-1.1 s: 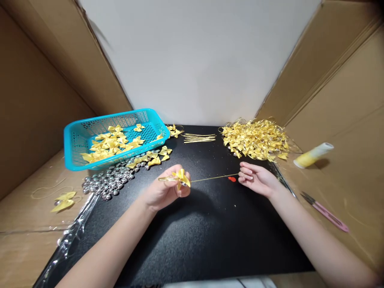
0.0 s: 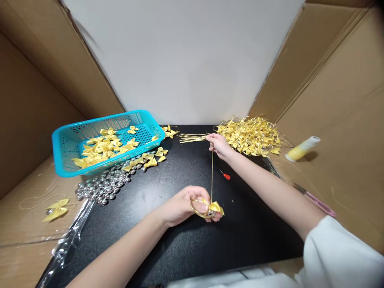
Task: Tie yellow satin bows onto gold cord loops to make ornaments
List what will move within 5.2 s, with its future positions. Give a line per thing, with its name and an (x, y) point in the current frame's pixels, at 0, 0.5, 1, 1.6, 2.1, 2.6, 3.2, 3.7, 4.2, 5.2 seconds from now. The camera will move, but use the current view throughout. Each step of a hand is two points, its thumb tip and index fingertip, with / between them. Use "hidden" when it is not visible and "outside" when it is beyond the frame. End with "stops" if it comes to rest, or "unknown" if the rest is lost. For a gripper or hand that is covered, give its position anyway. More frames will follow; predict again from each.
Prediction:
yellow satin bow with gold loop and bell: (215, 209) (207, 186) (209, 184) (211, 186) (210, 186) (210, 185) (210, 187) stops
needle with yellow thread: (212, 174) (217, 167) (214, 191) (217, 190) stops
left hand: (211, 210)/(206, 208) (207, 185)/(199, 189) (208, 184)/(201, 188) (209, 188)/(204, 191) (208, 191)/(206, 192) (208, 188)/(204, 191) (210, 188)/(202, 192) stops
right hand: (203, 136)/(205, 140) (222, 137)/(223, 141) (218, 189)/(221, 199) (220, 189)/(221, 199) (218, 189)/(215, 194) stops

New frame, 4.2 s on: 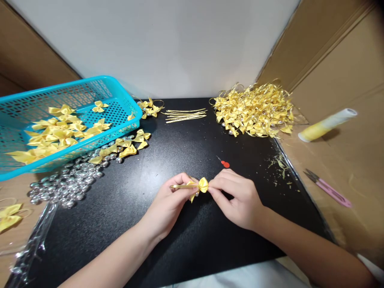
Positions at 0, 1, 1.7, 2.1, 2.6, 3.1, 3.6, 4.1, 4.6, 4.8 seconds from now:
yellow satin bow with gold loop and bell: (202, 186) (203, 186) (203, 188) (201, 188) (202, 186) (201, 181) (200, 179) (194, 171) (204, 182) (202, 179)
needle with yellow thread: (209, 187) (210, 187) (209, 188) (206, 187) (207, 186) (208, 176) (207, 186) (215, 174) (225, 186) (225, 176)
left hand: (201, 187)/(191, 194) (201, 188)/(192, 194) (201, 188)/(192, 196) (202, 188)/(193, 196) (200, 186)/(194, 192) (198, 186)/(197, 190) (201, 182)/(196, 185) (192, 172)/(188, 177) (202, 180)/(194, 185) (202, 179)/(194, 183)
right hand: (212, 186)/(207, 196) (212, 185)/(209, 195) (210, 186)/(208, 196) (205, 186)/(204, 195) (207, 183)/(205, 190) (206, 185)/(204, 188) (216, 186)/(208, 194) (251, 176)/(250, 179) (253, 164)/(251, 165) (258, 160)/(256, 160)

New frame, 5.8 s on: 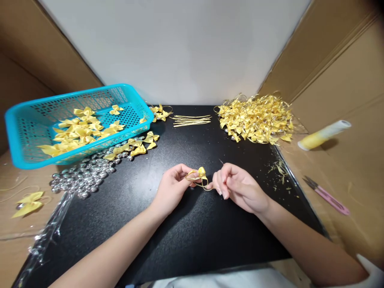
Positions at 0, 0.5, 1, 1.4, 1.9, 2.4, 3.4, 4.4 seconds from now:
yellow satin bow with gold loop and bell: (201, 174) (198, 170) (201, 172) (200, 171) (189, 163) (188, 160) (190, 166) (205, 177)
needle with yellow thread: (208, 187) (209, 194) (207, 188) (202, 186) (207, 182) (228, 167) (253, 155) (210, 194)
left hand: (202, 174)/(195, 178) (199, 170)/(193, 174) (201, 174)/(195, 178) (200, 172)/(194, 176) (190, 163)/(184, 168) (189, 160)/(184, 165) (193, 166)/(186, 170) (209, 185)/(203, 183)
right hand: (225, 180)/(224, 184) (221, 201)/(220, 204) (221, 193)/(220, 197) (209, 211)/(209, 216) (234, 202)/(231, 210) (296, 183)/(306, 182) outside (212, 186)/(211, 189)

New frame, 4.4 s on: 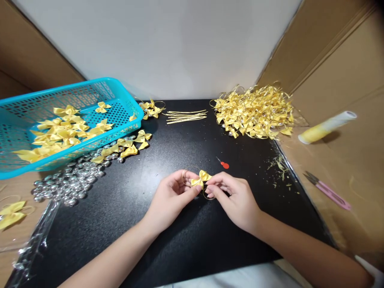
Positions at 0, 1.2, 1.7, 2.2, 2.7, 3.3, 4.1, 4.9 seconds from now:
yellow satin bow with gold loop and bell: (202, 178) (205, 183) (205, 187) (209, 185) (208, 188) (206, 185) stops
needle with yellow thread: (207, 197) (215, 198) (215, 201) (215, 201) (215, 201) (215, 204) (214, 206) (213, 202)
left hand: (205, 187)/(200, 185) (206, 191)/(200, 189) (206, 192)/(201, 188) (195, 187)/(203, 186) (197, 188)/(205, 192) (199, 183)/(199, 188) stops
right hand: (209, 187)/(207, 190) (213, 185)/(215, 187) (204, 186)/(207, 185) (205, 183)/(208, 185) (204, 185)/(207, 186) (212, 189)/(212, 181) (209, 206)/(209, 203) (213, 201)/(212, 203)

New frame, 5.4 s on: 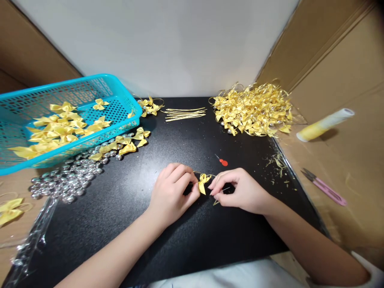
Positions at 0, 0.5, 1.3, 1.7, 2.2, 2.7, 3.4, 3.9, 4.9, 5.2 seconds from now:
needle with yellow thread: (217, 200) (215, 200) (212, 179) hidden hidden hidden hidden hidden hidden hidden
right hand: (216, 198)/(211, 199) (220, 202)/(215, 197) (213, 184)/(225, 199) (209, 194)/(223, 206) (210, 191)/(220, 205) (207, 189)/(216, 205) stops

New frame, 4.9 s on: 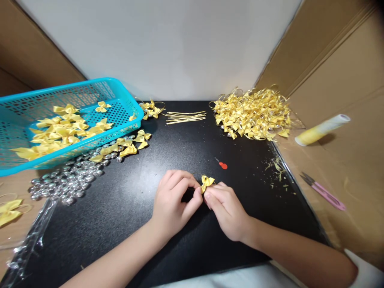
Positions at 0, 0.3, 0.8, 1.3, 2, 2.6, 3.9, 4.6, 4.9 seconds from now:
yellow satin bow with gold loop and bell: (206, 182) (206, 183) (205, 182) (205, 181) (206, 179) (207, 179) (200, 180) (197, 175) (195, 173)
needle with yellow thread: hidden hidden hidden hidden hidden hidden (210, 192) (229, 171) (228, 179)
left hand: (198, 185)/(199, 191) (197, 185)/(198, 191) (197, 185)/(199, 191) (199, 186)/(200, 192) (195, 182)/(197, 186) (190, 183)/(184, 174) (197, 188)/(197, 195) (199, 181)/(192, 188) (198, 178)/(190, 186)
right hand: (206, 191)/(214, 210) (206, 193)/(214, 210) (205, 192)/(217, 210) (207, 191)/(216, 211) (205, 191)/(203, 202) (205, 189)/(202, 199) (204, 188)/(201, 185) (274, 160)/(270, 163) (277, 172)/(274, 170)

